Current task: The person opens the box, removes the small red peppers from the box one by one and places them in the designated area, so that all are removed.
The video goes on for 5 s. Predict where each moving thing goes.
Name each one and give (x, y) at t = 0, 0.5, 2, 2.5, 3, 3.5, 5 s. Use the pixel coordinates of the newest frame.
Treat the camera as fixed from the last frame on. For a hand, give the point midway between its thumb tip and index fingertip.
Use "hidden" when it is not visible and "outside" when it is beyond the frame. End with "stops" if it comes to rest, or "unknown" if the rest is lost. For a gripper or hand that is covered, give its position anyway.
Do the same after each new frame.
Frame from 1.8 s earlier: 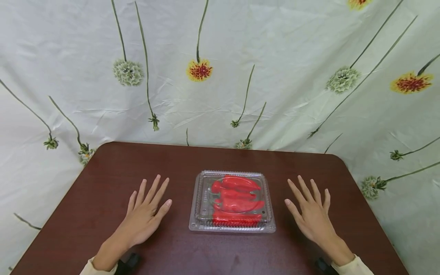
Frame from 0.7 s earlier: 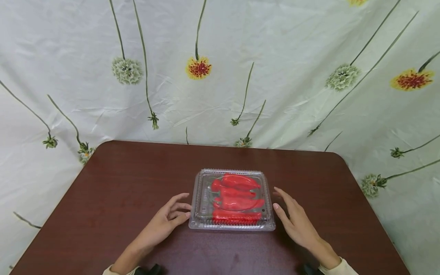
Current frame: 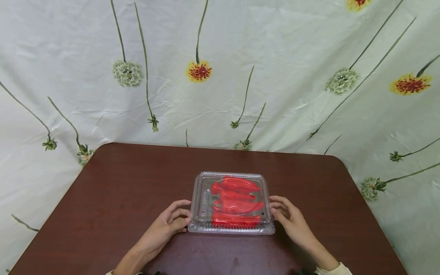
left hand: (183, 210) (184, 210) (185, 207) (186, 210) (188, 214) (188, 216) (186, 181)
right hand: (260, 203) (260, 206) (260, 206) (260, 206) (261, 207) (261, 206) (266, 175)

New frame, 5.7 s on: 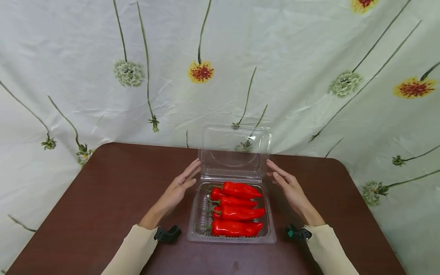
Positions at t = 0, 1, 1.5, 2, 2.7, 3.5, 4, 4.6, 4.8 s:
small red pepper: (241, 190) (241, 190) (241, 190) (241, 190) (241, 190) (241, 190) (241, 190) (241, 190) (231, 197)
left hand: (190, 171) (190, 173) (190, 175) (190, 178) (187, 179) (190, 217) stops
right hand: (261, 168) (254, 170) (252, 172) (251, 175) (251, 178) (249, 176) (236, 184) (221, 193) (219, 194)

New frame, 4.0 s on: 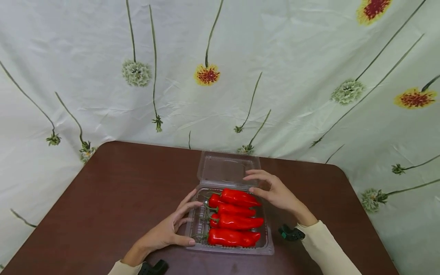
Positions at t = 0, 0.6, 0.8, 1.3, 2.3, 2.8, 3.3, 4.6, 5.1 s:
small red pepper: (239, 198) (239, 198) (238, 198) (237, 197) (235, 196) (240, 194) (255, 190) (279, 186) (281, 187)
right hand: (238, 186) (223, 195) (221, 196) (220, 200) (221, 203) (224, 195) (239, 184) (266, 175) (268, 176)

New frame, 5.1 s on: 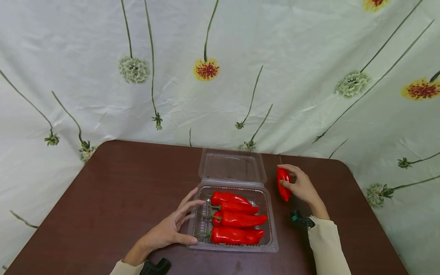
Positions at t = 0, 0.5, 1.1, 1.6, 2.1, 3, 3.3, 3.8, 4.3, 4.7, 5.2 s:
right hand: (270, 173) (270, 175) (268, 176) (270, 176) (271, 175) (272, 174) (273, 172) (269, 168) (258, 175) (244, 189) (231, 212)

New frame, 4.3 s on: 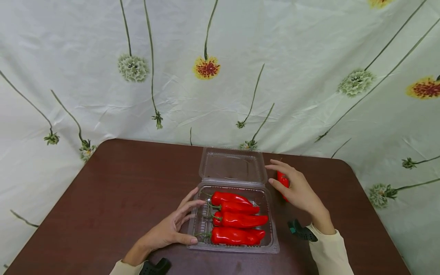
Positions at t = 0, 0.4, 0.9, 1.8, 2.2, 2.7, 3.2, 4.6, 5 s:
small red pepper: (243, 220) (243, 220) (243, 220) (241, 221) (241, 220) (242, 217) (249, 206) (286, 186) (295, 184)
right hand: (259, 175) (245, 189) (232, 213) (224, 222) (224, 222) (227, 214) (233, 203) (268, 176) (277, 172)

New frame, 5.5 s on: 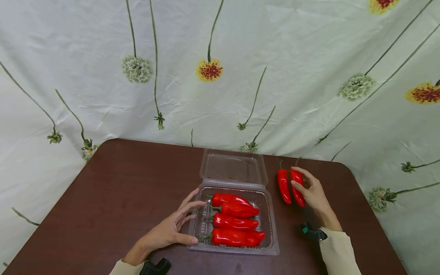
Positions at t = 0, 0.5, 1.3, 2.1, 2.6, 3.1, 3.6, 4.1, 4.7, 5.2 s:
right hand: (282, 174) (285, 175) (283, 176) (282, 171) (260, 178) (237, 194) (225, 203) (224, 212) stops

